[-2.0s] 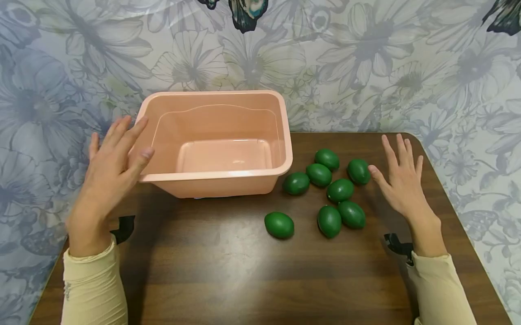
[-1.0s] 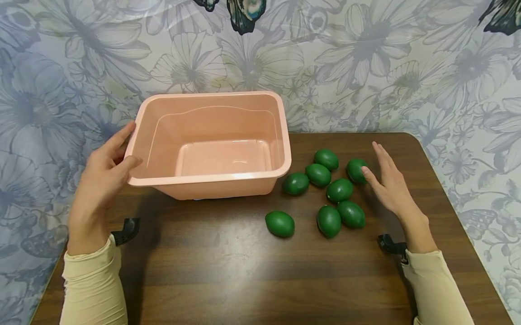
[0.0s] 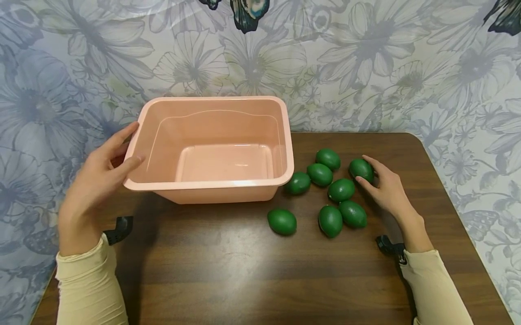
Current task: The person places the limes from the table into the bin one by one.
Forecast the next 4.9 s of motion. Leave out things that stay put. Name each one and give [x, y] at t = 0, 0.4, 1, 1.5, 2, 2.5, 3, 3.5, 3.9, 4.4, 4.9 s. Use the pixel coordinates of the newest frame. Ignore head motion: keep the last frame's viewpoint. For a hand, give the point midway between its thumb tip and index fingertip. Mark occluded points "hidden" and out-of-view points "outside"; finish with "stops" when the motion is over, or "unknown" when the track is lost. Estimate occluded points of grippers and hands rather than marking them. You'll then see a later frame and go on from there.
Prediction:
green lime: [361, 171] [361, 172] [364, 163] [357, 150] [342, 131] [324, 109] [313, 103] [283, 101] [271, 108] [262, 153] [262, 153]
right hand: [353, 167] [351, 168] [355, 160] [347, 147] [333, 129] [317, 108] [305, 101] [274, 99] [262, 106] [262, 108] [266, 106]

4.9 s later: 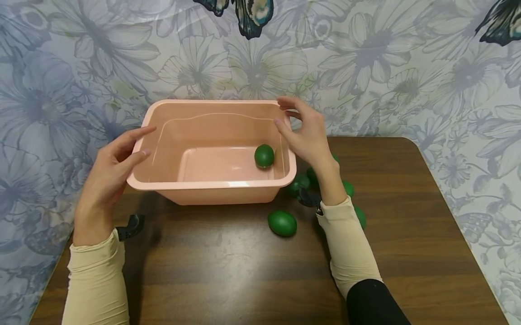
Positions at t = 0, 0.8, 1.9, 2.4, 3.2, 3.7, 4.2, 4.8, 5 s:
right hand: [269, 110] [304, 110] [343, 133] [353, 150] [345, 180] [334, 190] [333, 191] [337, 186] [342, 179]

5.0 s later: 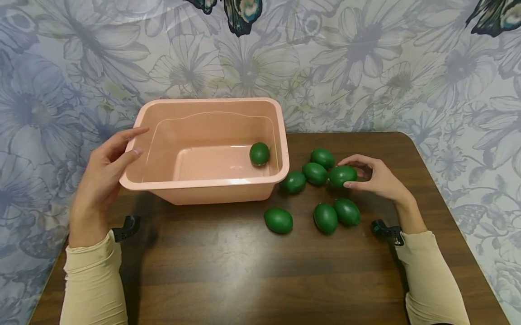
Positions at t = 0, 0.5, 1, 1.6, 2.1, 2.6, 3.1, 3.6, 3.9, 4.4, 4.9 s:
green lime: [342, 176] [341, 155] [338, 136] [323, 117] [306, 111] [289, 100] [263, 103] [237, 149] stops
right hand: [337, 175] [336, 154] [333, 134] [317, 114] [300, 108] [283, 99] [256, 101] [259, 100] [262, 100] [270, 103] [283, 106]

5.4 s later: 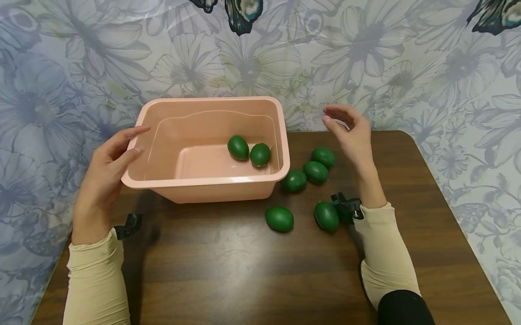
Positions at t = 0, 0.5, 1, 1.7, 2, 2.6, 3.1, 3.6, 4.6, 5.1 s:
green lime: [323, 158] [323, 158] [323, 158] [324, 157] [325, 155] [326, 142] [327, 134] [326, 128] [313, 109] [294, 103]
right hand: [319, 114] [318, 127] [311, 147] [311, 153] [312, 150] [316, 138] [318, 129] [317, 125] [304, 104] [284, 98]

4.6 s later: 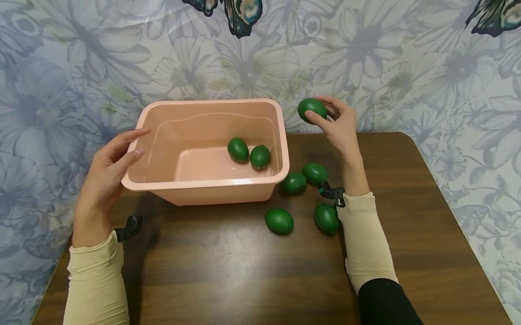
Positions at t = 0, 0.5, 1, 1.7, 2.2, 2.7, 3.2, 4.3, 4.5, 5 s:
green lime: [312, 111] [293, 105] [278, 105] [203, 179] stops
right hand: [303, 106] [283, 100] [268, 101] [268, 104] [278, 105] [298, 114] [306, 127] [356, 151] [362, 157] [353, 181]

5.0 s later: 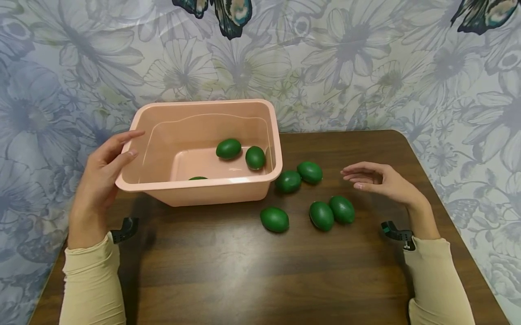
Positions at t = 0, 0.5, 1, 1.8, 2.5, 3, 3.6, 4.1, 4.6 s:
green lime: [342, 209] [342, 209] [340, 211] [346, 213] [345, 205] [344, 192] [349, 162] [349, 150] [346, 140]
right hand: [345, 178] [339, 196] [332, 202] [335, 212] [335, 205] [335, 189] [340, 161] [339, 150] [336, 139]

